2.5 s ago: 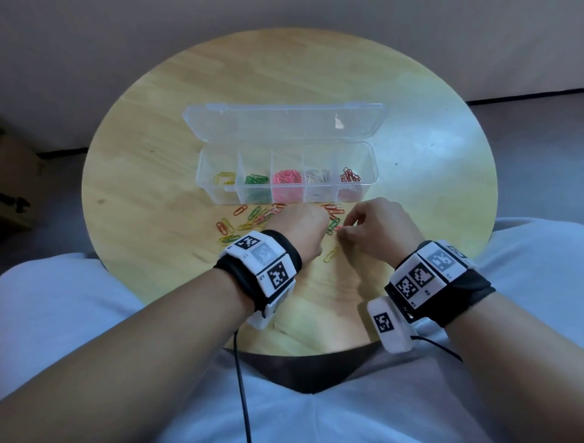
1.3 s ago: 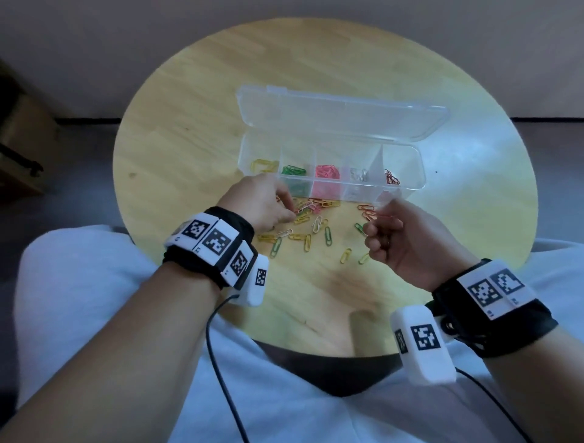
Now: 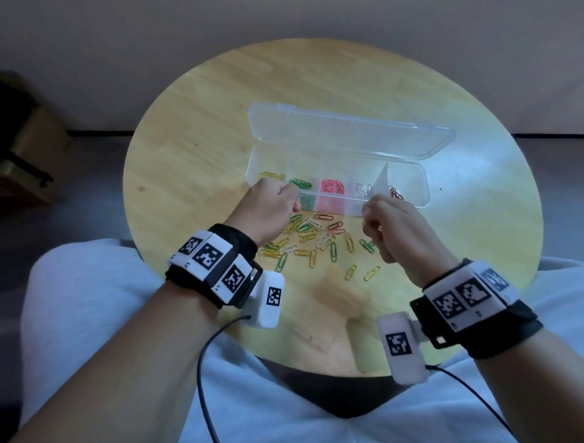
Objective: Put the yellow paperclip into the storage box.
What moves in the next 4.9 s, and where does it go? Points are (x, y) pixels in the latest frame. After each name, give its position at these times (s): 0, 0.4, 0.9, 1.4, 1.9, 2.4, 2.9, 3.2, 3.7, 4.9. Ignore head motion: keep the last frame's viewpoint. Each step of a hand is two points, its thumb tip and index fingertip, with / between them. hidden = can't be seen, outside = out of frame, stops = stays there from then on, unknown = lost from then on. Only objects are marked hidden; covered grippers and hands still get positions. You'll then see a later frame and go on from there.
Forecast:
yellow paperclip: (371, 273) (371, 273) (371, 273) (371, 273) (371, 273) (373, 270) (384, 266) (390, 264) hidden hidden
pink paperclip: (297, 204) (314, 201) hidden hidden hidden hidden hidden hidden hidden hidden
left hand: (291, 188)/(288, 211) (303, 186)/(321, 211) (301, 176)/(309, 183) (335, 144)/(358, 158) (346, 190)/(360, 194) (315, 255)/(326, 247) (313, 255)/(318, 256) (313, 260)/(311, 263) (288, 217)/(303, 229) (295, 233)/(290, 243)
right hand: (364, 212)/(369, 221) (394, 181)/(422, 199) (345, 133)/(346, 144) (420, 132)/(392, 147) (399, 242)/(394, 238) (370, 281)/(367, 270) (372, 276)/(369, 277) (372, 268)/(372, 273) (354, 247)/(360, 262) (349, 236)/(356, 235)

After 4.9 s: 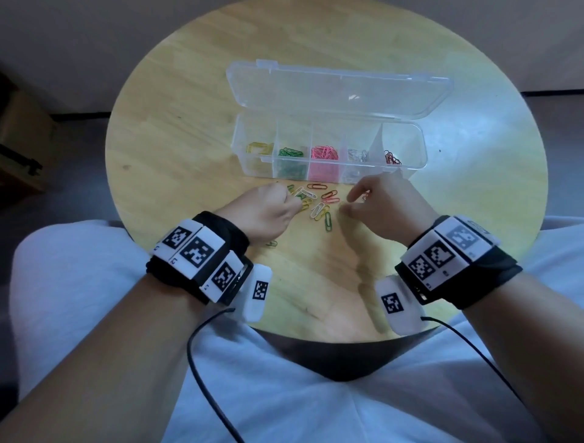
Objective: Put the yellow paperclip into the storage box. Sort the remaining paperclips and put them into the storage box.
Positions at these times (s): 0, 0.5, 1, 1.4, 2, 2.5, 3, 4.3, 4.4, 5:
left hand: (285, 204)/(280, 214) (299, 192)/(302, 192) (241, 99)/(256, 110) (245, 105)/(253, 112) (273, 123)/(285, 121) (261, 220)/(263, 213) (270, 215)/(279, 214) (283, 214)/(273, 208) (278, 211)/(273, 209) (251, 153)/(235, 168)
right hand: (343, 205)/(350, 204) (344, 188)/(367, 191) (257, 94)/(268, 108) (228, 64)/(245, 101) (321, 131)/(311, 139) (308, 207)/(304, 208) (314, 219)/(320, 222) (323, 223)/(317, 216) (320, 226)/(316, 222) (345, 204)/(337, 200)

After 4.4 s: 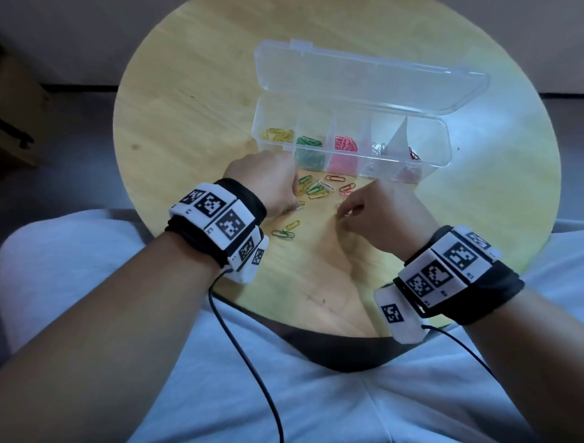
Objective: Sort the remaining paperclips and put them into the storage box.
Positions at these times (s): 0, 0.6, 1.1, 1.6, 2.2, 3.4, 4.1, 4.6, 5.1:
green paperclip: (283, 235) (283, 235) (283, 235) (283, 235) (283, 235) (283, 235) (310, 239) stops
left hand: (297, 202)/(292, 200) (278, 141)/(262, 156) (299, 139)/(297, 164) (293, 114)/(254, 149) (224, 82)/(240, 117) (292, 184)/(286, 178) (291, 184)/(291, 184) (271, 157)/(272, 173) (286, 192)/(277, 190)
right hand: (340, 220)/(335, 215) (370, 199)/(364, 195) (325, 202)/(331, 203) (323, 208)/(341, 220) (266, 54)/(275, 83) (292, 226)/(283, 219) (316, 243)/(310, 234) (332, 235)/(311, 234) (318, 249)/(327, 243)

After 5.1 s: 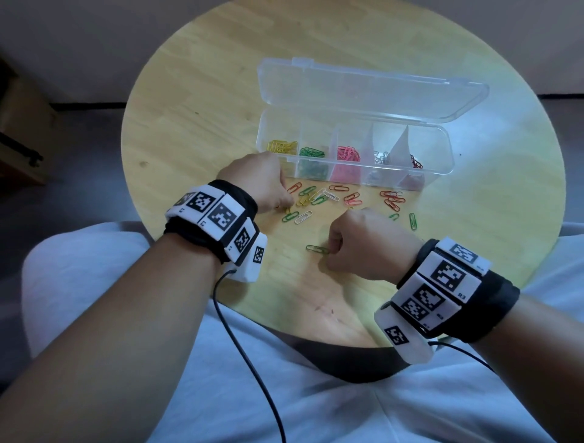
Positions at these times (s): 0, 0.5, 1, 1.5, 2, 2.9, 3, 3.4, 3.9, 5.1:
left hand: (290, 204)/(282, 202) (294, 199)/(280, 202) (285, 150)/(292, 155) (295, 170)/(299, 178) (282, 203)/(278, 204) (291, 129)/(295, 152) (285, 112)/(281, 145) (266, 111)/(260, 136) (265, 110)/(264, 133) (266, 196)/(280, 185)
right hand: (324, 261)/(333, 254) (347, 238)/(356, 242) (322, 189)/(317, 194) (323, 194)/(321, 196) (360, 193)/(375, 204) (312, 183)/(319, 201) (313, 177)/(320, 194) (287, 85)/(282, 117) (266, 71)/(271, 100) (398, 222)/(399, 214)

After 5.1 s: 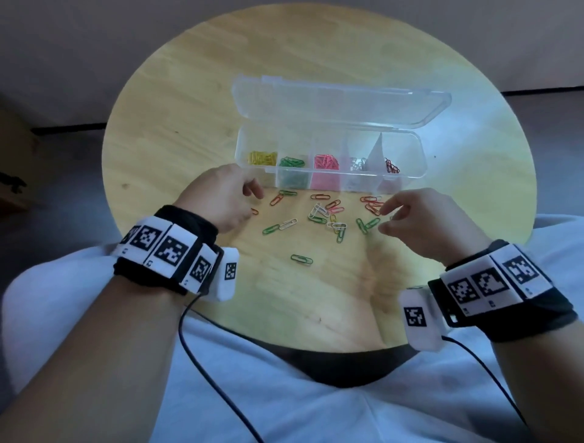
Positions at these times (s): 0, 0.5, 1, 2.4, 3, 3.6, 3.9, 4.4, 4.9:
left hand: (249, 210)/(263, 198) (258, 220)/(267, 212) (263, 222)/(268, 212) (284, 206)/(280, 200) (273, 197)/(271, 216) (350, 165)/(351, 186) (373, 161)/(375, 165) (390, 120)/(414, 131) (435, 127)/(438, 137)
right hand: (380, 226)/(380, 218) (375, 211)/(370, 207) (369, 216)/(369, 200) (332, 217)/(344, 217) (399, 198)/(419, 213) (431, 152)/(447, 182) (413, 112)/(417, 136) (407, 89)/(391, 128) (488, 94)/(466, 110)

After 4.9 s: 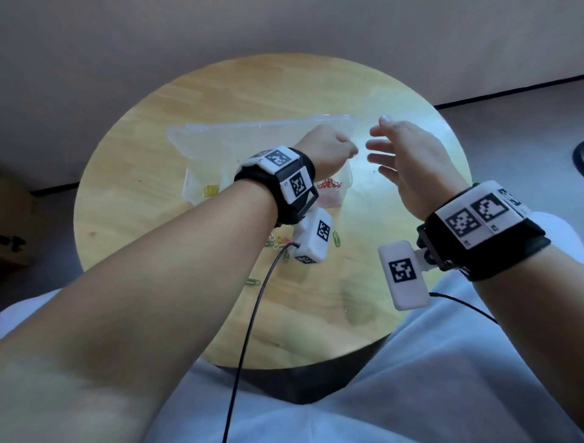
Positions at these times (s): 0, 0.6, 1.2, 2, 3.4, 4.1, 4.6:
left hand: (351, 150)/(358, 158) (296, 241)/(303, 242) (305, 243)/(315, 239) (303, 257)/(309, 263) (254, 290)/(247, 285) (251, 221)/(239, 230) (214, 180)/(231, 190)
right hand: (379, 119)/(367, 133) (326, 238)/(330, 232) (330, 250)/(332, 240) (338, 234)/(329, 237) (292, 242)/(296, 247) (296, 216)/(309, 212) (229, 147)/(235, 155)

